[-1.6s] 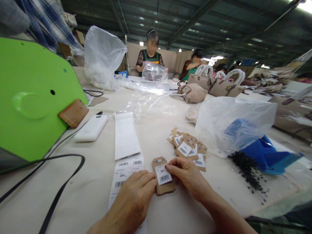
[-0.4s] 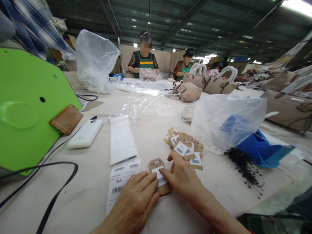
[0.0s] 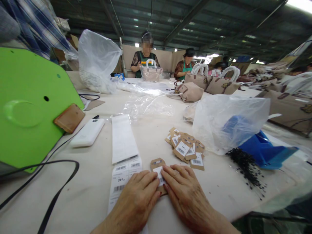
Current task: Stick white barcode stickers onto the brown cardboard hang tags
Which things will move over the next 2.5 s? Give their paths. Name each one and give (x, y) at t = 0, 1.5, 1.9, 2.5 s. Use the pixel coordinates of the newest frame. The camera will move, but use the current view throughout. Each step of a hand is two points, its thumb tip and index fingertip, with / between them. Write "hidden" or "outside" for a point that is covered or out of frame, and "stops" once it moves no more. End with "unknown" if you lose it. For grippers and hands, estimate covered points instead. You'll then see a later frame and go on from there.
brown cardboard hang tag: (160, 176) hidden (168, 178) (169, 179)
white barcode sticker: (159, 175) hidden (175, 178) (177, 178)
left hand: (158, 189)/(163, 183) (186, 154)/(189, 147) unknown

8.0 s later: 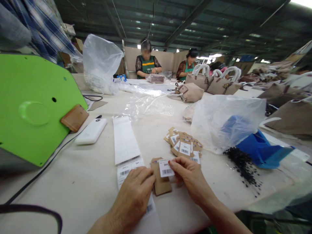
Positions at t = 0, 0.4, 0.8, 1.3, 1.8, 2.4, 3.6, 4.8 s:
white barcode sticker: (166, 168) (162, 174) (161, 175) (161, 174) (161, 175) (161, 175) (157, 171) (160, 177)
right hand: (168, 160)/(169, 167) (162, 166)/(164, 174) (162, 167)/(163, 173) (163, 166)/(163, 173) (163, 167)/(163, 174) (164, 169)/(162, 174) (157, 184)/(155, 171) (159, 189)/(155, 173)

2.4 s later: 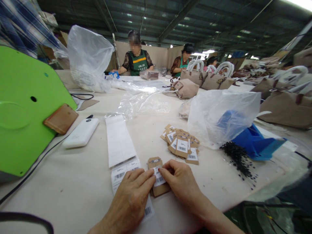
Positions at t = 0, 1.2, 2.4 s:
right hand: (162, 168)/(160, 174) (155, 185)/(152, 172) (157, 191)/(153, 174)

